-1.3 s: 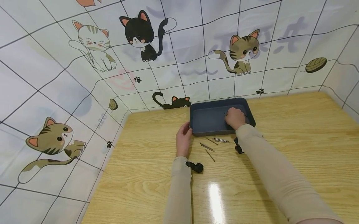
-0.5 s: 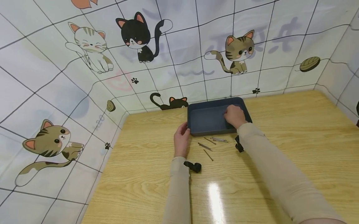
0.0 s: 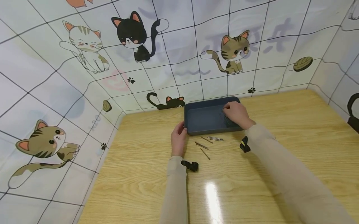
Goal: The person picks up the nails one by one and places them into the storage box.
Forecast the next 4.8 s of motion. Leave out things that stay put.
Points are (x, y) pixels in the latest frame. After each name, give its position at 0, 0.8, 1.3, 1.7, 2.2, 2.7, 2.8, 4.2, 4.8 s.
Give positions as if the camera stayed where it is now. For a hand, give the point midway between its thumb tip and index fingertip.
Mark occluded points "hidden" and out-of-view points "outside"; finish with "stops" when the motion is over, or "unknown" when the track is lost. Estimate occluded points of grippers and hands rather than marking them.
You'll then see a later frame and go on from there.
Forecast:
thin metal nail: (206, 139) (206, 139) (206, 139) (206, 139) (206, 139) (206, 140) (205, 142) (212, 145) (213, 134)
right hand: (227, 109) (224, 121) (220, 130) (220, 133) (217, 139) (216, 143) (217, 144) (218, 147) (217, 137)

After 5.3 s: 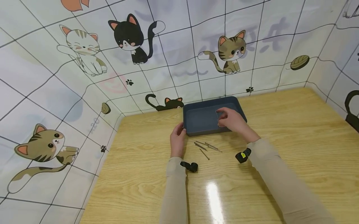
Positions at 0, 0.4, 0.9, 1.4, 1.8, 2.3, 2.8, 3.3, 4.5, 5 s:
right hand: (219, 116) (221, 110) (223, 113) (223, 115) (224, 116) (223, 114) (221, 113) (214, 120) (208, 143) (208, 149)

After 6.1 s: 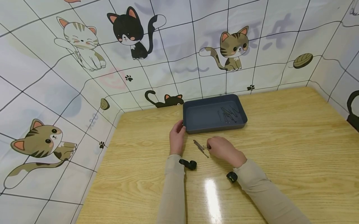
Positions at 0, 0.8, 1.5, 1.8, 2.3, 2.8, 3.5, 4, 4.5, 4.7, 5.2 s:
thin metal nail: (207, 147) (210, 139) (212, 123) (212, 117) (211, 112) (212, 114) hidden hidden hidden hidden hidden
right hand: (214, 151) (211, 141) (212, 124) (212, 117) (213, 110) (214, 112) (216, 114) (217, 114) stops

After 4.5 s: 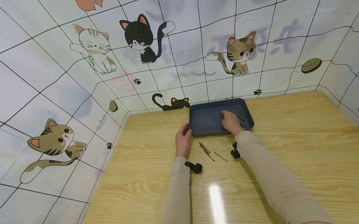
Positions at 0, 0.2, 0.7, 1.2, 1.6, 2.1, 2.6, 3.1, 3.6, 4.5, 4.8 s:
right hand: (225, 115) (224, 114) (225, 115) (221, 115) (220, 119) (219, 125) (214, 135) (212, 145) (218, 152) (223, 155) (222, 154)

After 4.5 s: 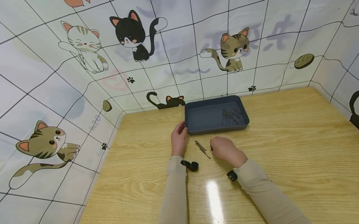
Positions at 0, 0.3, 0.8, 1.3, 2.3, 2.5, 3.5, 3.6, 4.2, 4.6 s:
thin metal nail: (215, 152) (214, 149) (214, 146) (213, 142) (218, 123) (219, 120) hidden hidden hidden hidden
right hand: (218, 152) (217, 151) (215, 149) (213, 144) (217, 119) (219, 116) (221, 117) stops

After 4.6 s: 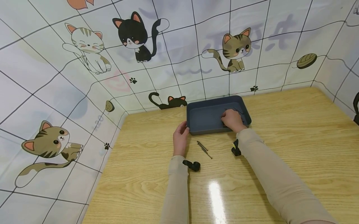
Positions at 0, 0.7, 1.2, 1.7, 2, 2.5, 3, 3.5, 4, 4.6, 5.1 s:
thin metal nail: (203, 146) (203, 146) (203, 146) (203, 146) (203, 146) (203, 146) (201, 145) (200, 145) (203, 146) (204, 140) (206, 134)
right hand: (224, 118) (219, 115) (211, 122) (206, 133) (204, 137) (201, 146) (203, 148) (206, 147) (209, 148) (206, 141) (207, 135)

